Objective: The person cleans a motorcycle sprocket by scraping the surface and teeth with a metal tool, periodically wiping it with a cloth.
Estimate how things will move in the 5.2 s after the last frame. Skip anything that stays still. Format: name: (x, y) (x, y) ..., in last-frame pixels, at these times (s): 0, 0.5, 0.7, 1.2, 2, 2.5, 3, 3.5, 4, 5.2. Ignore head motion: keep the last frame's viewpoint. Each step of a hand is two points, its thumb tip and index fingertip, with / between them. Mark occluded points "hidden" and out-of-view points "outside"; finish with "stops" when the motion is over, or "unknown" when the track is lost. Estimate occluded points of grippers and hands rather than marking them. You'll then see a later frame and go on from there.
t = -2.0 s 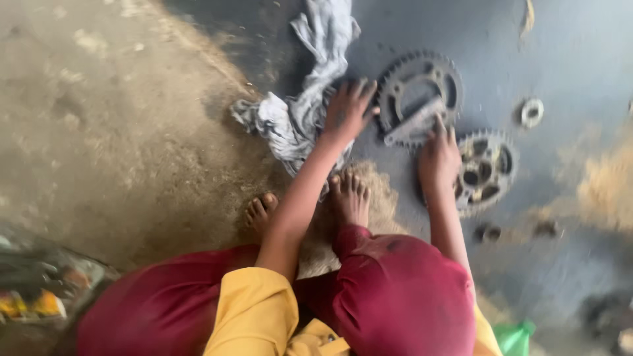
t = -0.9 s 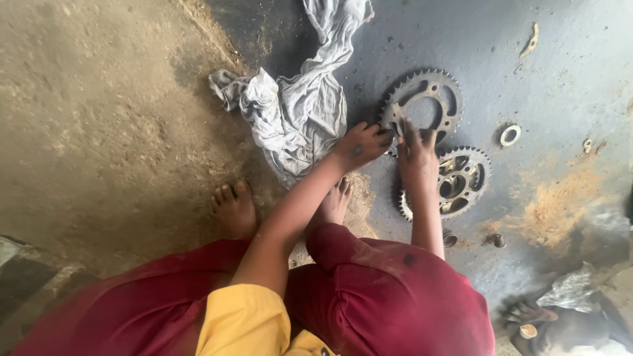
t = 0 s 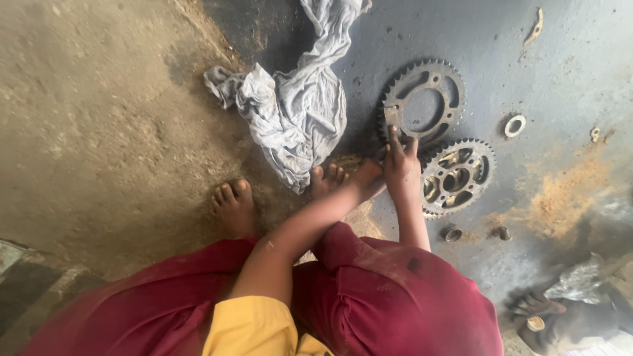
dark toothed sprocket ring: (421, 108) (421, 104) (438, 109) (422, 107) (410, 88) (411, 89) (411, 93) (417, 91) (421, 101) hidden
flat metal scraper blade: (392, 125) (412, 103) (472, 127) (531, 158) (397, 120) (377, 110) (385, 112) (377, 109) (480, 100) outside
long grey-white rag: (302, 99) (302, 99) (302, 99) (302, 99) (302, 99) (302, 99) (302, 99) (302, 99) (302, 99) (378, 130)
left hand: (378, 172)/(383, 168) (384, 163)/(380, 164) (394, 141)/(389, 141) (373, 134)/(378, 126) (375, 148)/(385, 129) (374, 153)/(383, 142) (386, 124)/(394, 130) (398, 127)/(403, 129) (379, 143)/(404, 136) (396, 28)/(402, 8)
right hand: (394, 149)/(393, 125) (394, 117)/(408, 90) (418, 120)/(427, 98) (414, 120)/(418, 98) (379, 121)/(377, 96) (374, 110)/(383, 83) (387, 96)/(392, 70) (392, 95)/(403, 73) (463, 111)/(474, 92) (396, 61)/(405, 39)

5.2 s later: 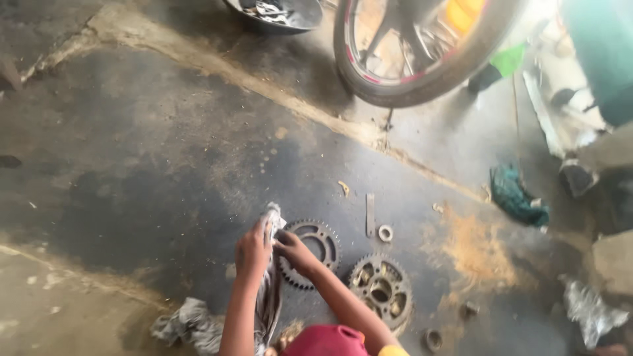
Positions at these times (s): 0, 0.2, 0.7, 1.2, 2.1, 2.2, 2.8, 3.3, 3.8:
dark toothed sprocket ring: (309, 253) (309, 253) (309, 253) (270, 247) (225, 234) (219, 261) (133, 314) (250, 258) (153, 290)
flat metal scraper blade: (371, 215) (371, 215) (371, 215) (371, 215) (371, 215) (371, 215) (371, 215) (371, 215) (290, 241)
long grey-white rag: (267, 282) (283, 278) (342, 130) (348, 157) (329, 172) (326, 203) (310, 230) (303, 252) (303, 252)
left hand: (269, 227)/(267, 217) (260, 222)/(255, 212) (262, 242)/(246, 237) (291, 269)/(296, 247) (291, 268)/(284, 261) (286, 261)/(278, 258) (213, 250)/(223, 260) (211, 261)/(209, 272) (203, 267)/(213, 263)
right hand: (281, 242)/(283, 229) (303, 223)/(304, 216) (454, 57)/(451, 63) (371, 186)/(368, 185) (331, 233)/(330, 235) (343, 245)/(343, 240) outside (367, 267)/(370, 264) (346, 239)/(353, 229)

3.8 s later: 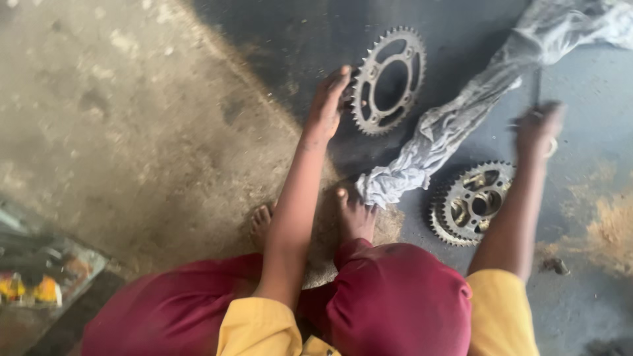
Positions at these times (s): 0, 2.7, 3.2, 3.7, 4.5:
dark toothed sprocket ring: (389, 81) hidden hidden (353, 101) (377, 104)
flat metal scraper blade: (536, 89) (332, 90) (322, 87) (352, 109) (372, 60)
right hand: (520, 116)/(541, 107) (401, 116)/(396, 98) (402, 133)/(407, 112) (452, 142)/(459, 124) (432, 102)/(441, 87)

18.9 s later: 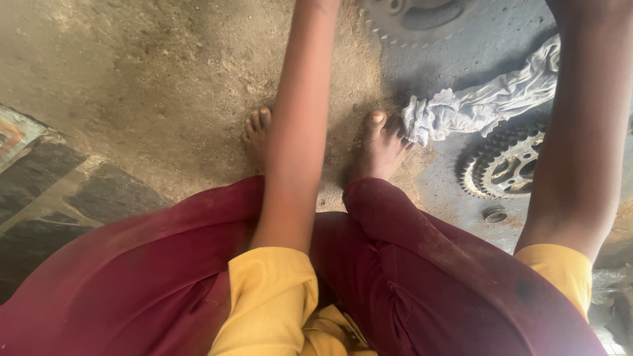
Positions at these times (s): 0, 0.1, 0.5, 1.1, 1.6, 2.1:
dark toothed sprocket ring: hidden hidden hidden (435, 22) (460, 101) (434, 38)

